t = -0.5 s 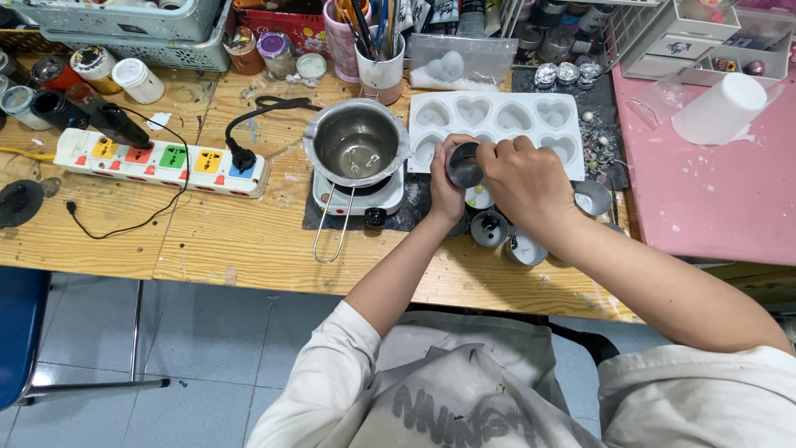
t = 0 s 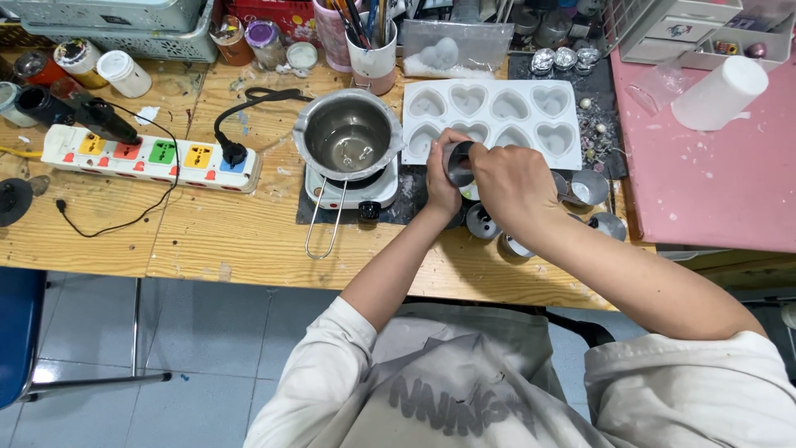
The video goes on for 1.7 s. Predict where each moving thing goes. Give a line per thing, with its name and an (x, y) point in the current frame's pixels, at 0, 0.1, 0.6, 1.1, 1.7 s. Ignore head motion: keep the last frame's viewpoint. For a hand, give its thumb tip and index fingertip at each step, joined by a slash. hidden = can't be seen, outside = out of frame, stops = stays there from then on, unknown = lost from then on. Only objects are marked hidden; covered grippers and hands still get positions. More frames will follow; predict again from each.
small round metal cup: (463, 163) (463, 165) (474, 175) (480, 173) (464, 156)
left hand: (428, 142)/(464, 144) (438, 141)/(469, 151) (470, 143)/(482, 165) (467, 141)/(483, 163) (435, 134)/(463, 135)
right hand: (491, 170)/(489, 164) (492, 170)/(491, 166) (500, 180)/(502, 176) (504, 180)/(505, 179) (470, 163)/(486, 159)

